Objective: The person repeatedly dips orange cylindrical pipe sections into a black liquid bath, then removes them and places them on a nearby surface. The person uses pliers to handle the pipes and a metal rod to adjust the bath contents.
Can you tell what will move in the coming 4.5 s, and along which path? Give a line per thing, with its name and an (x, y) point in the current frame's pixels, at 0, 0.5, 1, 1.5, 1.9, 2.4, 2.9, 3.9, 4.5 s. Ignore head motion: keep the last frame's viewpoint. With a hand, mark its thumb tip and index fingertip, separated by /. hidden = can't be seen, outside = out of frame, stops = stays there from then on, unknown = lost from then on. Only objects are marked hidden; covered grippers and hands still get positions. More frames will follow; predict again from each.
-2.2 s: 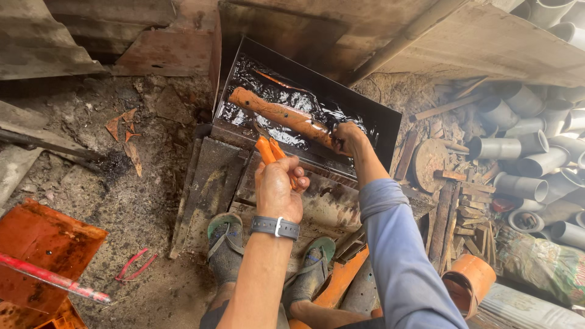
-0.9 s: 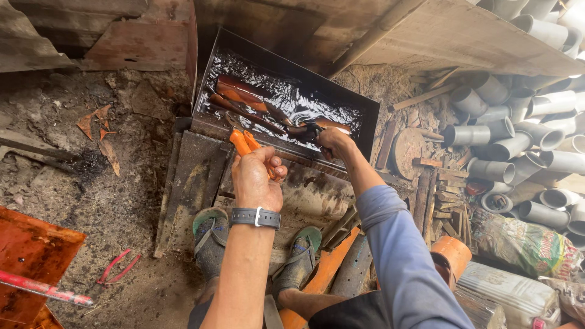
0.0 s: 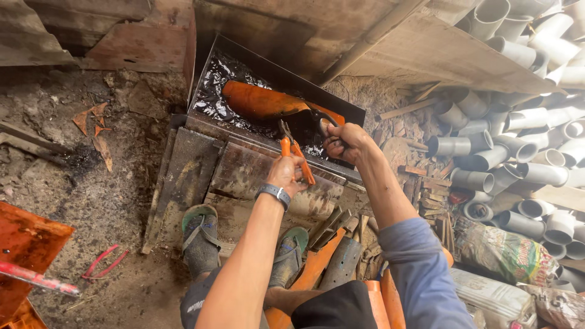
orange split pipe section: (274, 103) (275, 112) (279, 112) (286, 112) (295, 106) (310, 98) (309, 114) (326, 81) (317, 79)
orange-handled pliers: (291, 149) (300, 150) (300, 154) (290, 145) (271, 126) (282, 101) (269, 110) (311, 75) (315, 92)
black metal tongs: (324, 122) (336, 141) (342, 140) (342, 143) (348, 145) (339, 150) (337, 152) (351, 148) (344, 149)
left hand: (300, 160)/(298, 156) (304, 155)/(302, 151) (313, 166)/(305, 157) (301, 157)/(292, 150) (285, 141)/(274, 134) (287, 124)/(281, 105) (274, 130)/(271, 115) (311, 104)/(310, 82) (318, 125)/(315, 107)
right hand: (330, 126)/(328, 134) (344, 140)/(339, 143) (351, 138)/(343, 145) (355, 153)/(352, 160) (355, 159)/(353, 167) (335, 168)/(331, 176) (327, 169)/(325, 175) (349, 169)/(341, 179) (343, 171)/(336, 179)

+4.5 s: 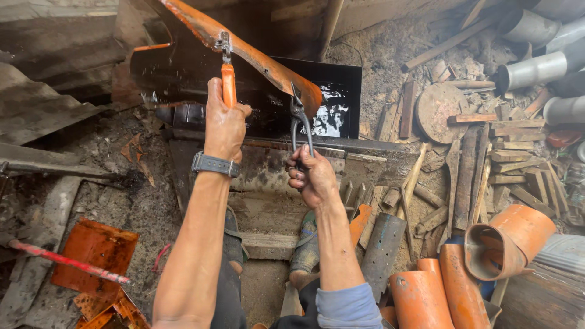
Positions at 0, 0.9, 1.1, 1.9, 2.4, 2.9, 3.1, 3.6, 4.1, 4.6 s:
orange split pipe section: (229, 64) (214, 74) (205, 80) (190, 73) (200, 74) (186, 72) (182, 76) stops
orange-handled pliers: (228, 78) (214, 101) (213, 102) (215, 99) (213, 97) (215, 95) (210, 96) (209, 88) (207, 86) (206, 94)
black metal tongs: (300, 123) (297, 122) (294, 118) (291, 118) (291, 114) (286, 117) (286, 116) (287, 115) (287, 110) (287, 117)
left hand: (248, 108)/(234, 92) (241, 132)/(221, 110) (240, 130)/(223, 111) (232, 132)/(208, 104) (232, 133)/(206, 101) (235, 132)/(208, 101) (230, 128)/(199, 96) (229, 128)/(203, 93) (227, 127)/(197, 92) (225, 129)/(195, 91)
right hand: (305, 146)/(298, 157) (300, 141)/(292, 154) stops

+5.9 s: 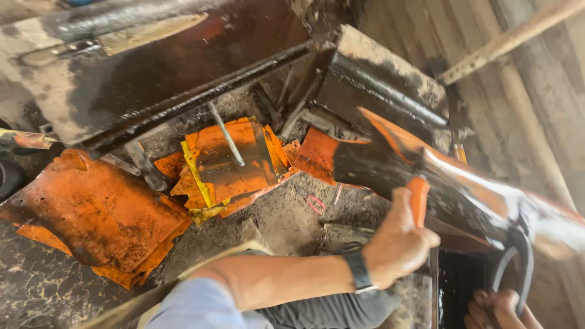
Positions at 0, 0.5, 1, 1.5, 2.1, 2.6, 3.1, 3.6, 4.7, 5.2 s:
orange split pipe section: (462, 196) (195, 41) (165, 114) (181, 137) (184, 147) (194, 148) (194, 142) (199, 132) (189, 112) (221, 123)
orange-handled pliers: (418, 192) (149, 61) (186, 190) (201, 214) (207, 222) (223, 225) (220, 226) (226, 216) (191, 177) (201, 156)
black metal tongs: (515, 256) (283, 43) (257, 146) (258, 170) (260, 174) (269, 170) (272, 168) (276, 155) (259, 120) (265, 123)
left hand: (431, 236)/(421, 196) (190, 91)/(148, 65) (214, 202)/(198, 196) (221, 225)/(206, 216) (228, 235)/(215, 226) (240, 238)/(225, 227) (236, 237)/(228, 228) (244, 230)/(237, 221) (214, 190)/(197, 177) (221, 170)/(200, 162)
right hand: (487, 293)/(477, 299) (294, 76)/(295, 93) (269, 175)/(270, 182) (268, 193)/(273, 201) (271, 196)/(276, 200) (279, 192)/(285, 197) (282, 190)/(288, 191) (289, 176)/(295, 181) (274, 144)/(281, 153) (271, 143)/(274, 154)

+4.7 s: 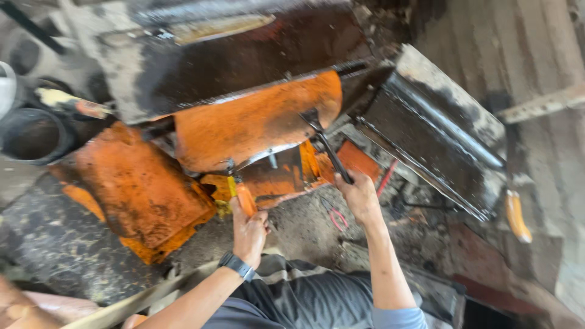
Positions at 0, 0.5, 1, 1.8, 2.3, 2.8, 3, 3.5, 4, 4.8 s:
orange split pipe section: (256, 122) (282, 136) (270, 111) (245, 114) (243, 121) (243, 112) (241, 114) (240, 112) hidden hidden
orange-handled pliers: (242, 194) (252, 168) (231, 153) (221, 165) (216, 164) (215, 164) (217, 166) (216, 158) (210, 161) (217, 174)
black metal tongs: (326, 146) (328, 149) (315, 135) (295, 134) (287, 142) (282, 140) (278, 142) (262, 147) (247, 143) (242, 160)
left hand: (265, 215)/(247, 193) (271, 189)/(248, 172) (248, 175)/(227, 156) (235, 181)/(226, 161) (232, 181)/(221, 160) (229, 190)/(222, 168) (231, 189)/(221, 167) (230, 183)/(221, 164) (224, 184)/(215, 166) (230, 185)/(225, 184)
right hand: (338, 177)/(341, 188) (330, 172)/(329, 183) (316, 164)/(313, 173) (296, 160)/(290, 167) (289, 169)/(285, 180) (287, 169)/(283, 179) (282, 169)/(279, 181) (266, 172)/(266, 185) (247, 168)/(251, 179) (251, 188)/(255, 200)

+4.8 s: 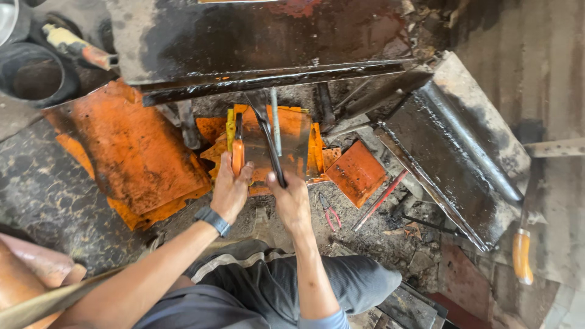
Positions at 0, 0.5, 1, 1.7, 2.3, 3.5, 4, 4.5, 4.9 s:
orange-handled pliers: (238, 151) (345, 206) (341, 212) (341, 209) (336, 207) (340, 194) (334, 204) (322, 202) (322, 196)
black metal tongs: (268, 142) (337, 181) (343, 178) (343, 176) (341, 177) (344, 165) (336, 176) (327, 174) (328, 165)
silver metal lever rod: (275, 122) (275, 122) (275, 126) (269, 127) (270, 119) (275, 108) (275, 123) (257, 109) (262, 113)
left hand: (249, 166)/(244, 163) (331, 216)/(332, 208) (274, 150)/(273, 155) (283, 152)/(280, 154) (291, 149)/(285, 142) (283, 142)/(279, 141) (284, 151)/(282, 152) (267, 120)/(268, 122) (268, 132)/(262, 131)
right hand: (271, 174)/(271, 188) (334, 208)/(327, 204) (341, 198)/(341, 198) (341, 192)/(340, 192) (339, 194)/(337, 194) (339, 193)/(336, 193) (333, 193)/(330, 193) (322, 191)/(319, 192) (320, 184)/(320, 186)

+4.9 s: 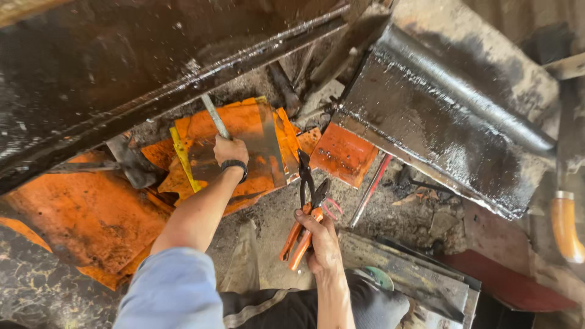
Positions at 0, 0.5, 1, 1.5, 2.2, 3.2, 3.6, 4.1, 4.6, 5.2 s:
orange-handled pliers: (306, 227) (305, 234) (301, 243) (303, 232) outside outside outside (380, 277) (333, 149) hidden
black metal tongs: (306, 181) (309, 189) (306, 196) (312, 181) outside outside outside outside (437, 279) (429, 284)
silver metal lever rod: (216, 118) (200, 116) (190, 126) (180, 128) hidden hidden hidden (201, 148) stops
left hand: (233, 136)/(225, 136) (225, 133)/(222, 133) (209, 137)/(207, 144) (209, 150)/(196, 162) outside outside outside (376, 293)/(373, 290) (333, 161)/(327, 158) (348, 145)/(340, 147)
right hand: (300, 212)/(302, 211) (302, 222)/(303, 219) (297, 228)/(297, 226) (295, 211)/(297, 211) outside outside outside outside (421, 307)/(404, 312) (411, 328)/(392, 328)

